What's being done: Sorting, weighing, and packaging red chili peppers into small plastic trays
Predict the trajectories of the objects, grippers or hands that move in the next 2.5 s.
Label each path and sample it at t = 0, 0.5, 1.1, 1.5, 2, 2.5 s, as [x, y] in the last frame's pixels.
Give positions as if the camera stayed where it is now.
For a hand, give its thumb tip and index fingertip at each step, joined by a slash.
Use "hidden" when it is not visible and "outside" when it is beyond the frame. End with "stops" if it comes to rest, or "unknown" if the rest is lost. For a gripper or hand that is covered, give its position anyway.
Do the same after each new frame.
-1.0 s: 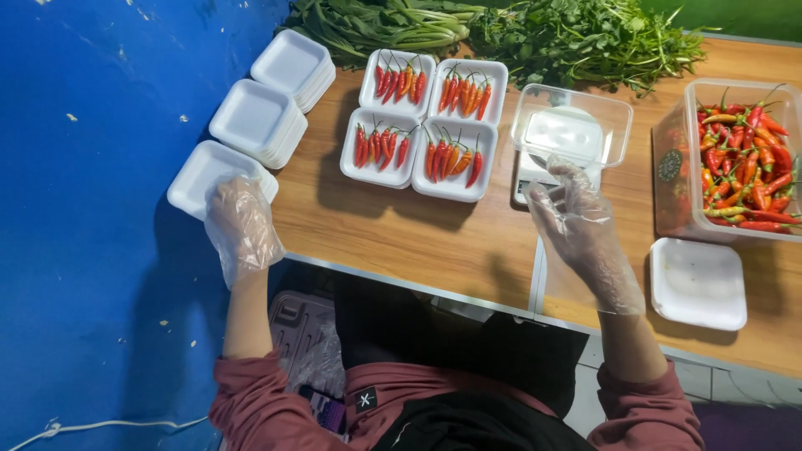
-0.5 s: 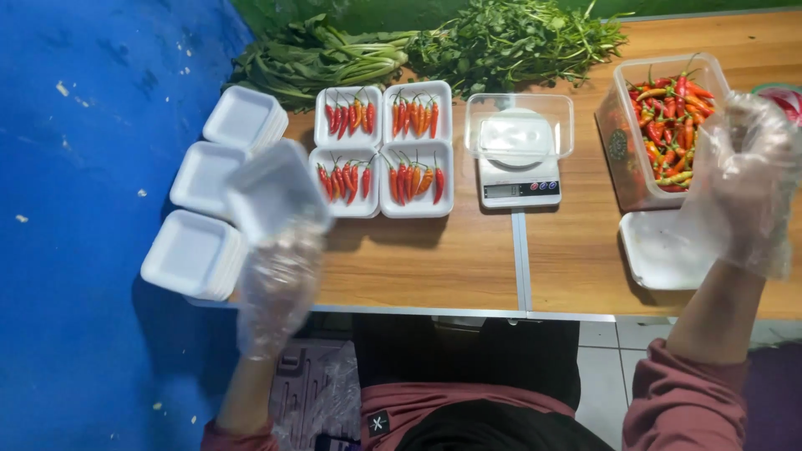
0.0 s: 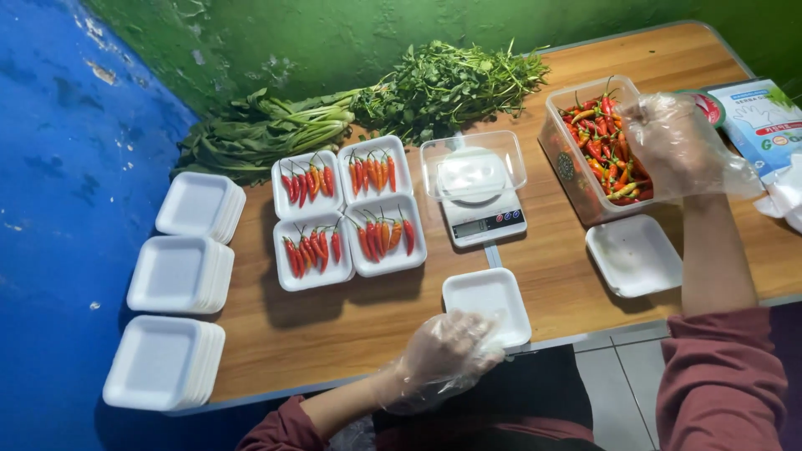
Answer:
small bunch of red and orange chili peppers: hidden hidden [571, 123] [579, 125] [557, 118] [460, 179]
left hand: [497, 349]/[489, 330] [468, 293]/[466, 307] [460, 290]/[459, 302] [460, 292]/[457, 303] [455, 290]/[453, 300] [454, 291]/[442, 307]
right hand: [628, 116]/[623, 127] [552, 140]/[569, 138] [554, 137]/[550, 127] [577, 140]/[577, 117] [548, 115]/[548, 104] [503, 149]/[494, 122]

